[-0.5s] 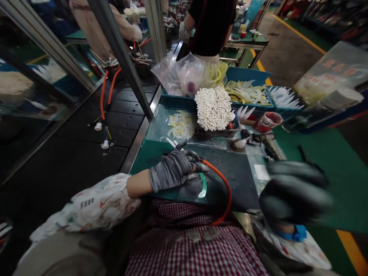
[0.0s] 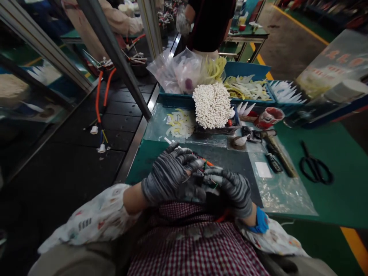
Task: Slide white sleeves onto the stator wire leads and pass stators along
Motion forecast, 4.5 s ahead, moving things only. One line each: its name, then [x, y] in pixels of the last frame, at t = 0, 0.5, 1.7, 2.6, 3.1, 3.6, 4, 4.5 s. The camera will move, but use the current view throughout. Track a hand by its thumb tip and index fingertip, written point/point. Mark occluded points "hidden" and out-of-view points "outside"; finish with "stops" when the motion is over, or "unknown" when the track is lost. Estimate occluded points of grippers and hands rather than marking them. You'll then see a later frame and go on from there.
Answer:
stator with orange cable and white sleeves: [189, 173] [176, 166] [178, 166] [174, 165] [177, 171] [181, 183] [190, 184] [194, 183]
curved green circuit board: [210, 178] [210, 161] [208, 156] [178, 168] [175, 183] hidden hidden hidden
left hand: [203, 189]/[203, 163] [188, 176]/[196, 165] [174, 186]/[180, 173] [169, 193]/[179, 187] [177, 188]/[180, 154] [179, 201]/[175, 168] [187, 199]/[188, 170] [192, 204]/[193, 172]
right hand: [207, 184]/[201, 178] [210, 157]/[208, 157] [218, 150]/[197, 150] [175, 175]/[170, 170] [175, 185]/[171, 179] [180, 196]/[171, 194] [199, 186]/[193, 173] [196, 192]/[197, 167]

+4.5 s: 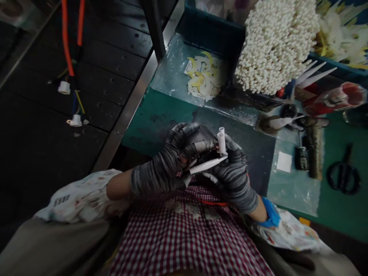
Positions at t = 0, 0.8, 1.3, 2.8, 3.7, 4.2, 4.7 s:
stator with orange cable and white sleeves: [204, 157] [215, 150] [206, 135] [200, 126] stops
curved green circuit board: hidden [202, 163] [192, 142] [205, 137] hidden hidden hidden
white cable tie: hidden hidden hidden [226, 147] [196, 123] [211, 145] [209, 146]
left hand: [196, 177]/[210, 146] [209, 164]/[217, 128] [202, 150]/[209, 109] [198, 144]/[199, 141] [205, 145]/[205, 140] [203, 149]/[204, 142] [203, 148]/[203, 143]
right hand: [200, 165]/[212, 140] [215, 164]/[213, 148] [214, 147]/[204, 141] [284, 125]/[287, 128] [196, 131]/[196, 130] [207, 134]/[207, 127] [203, 133]/[201, 128]

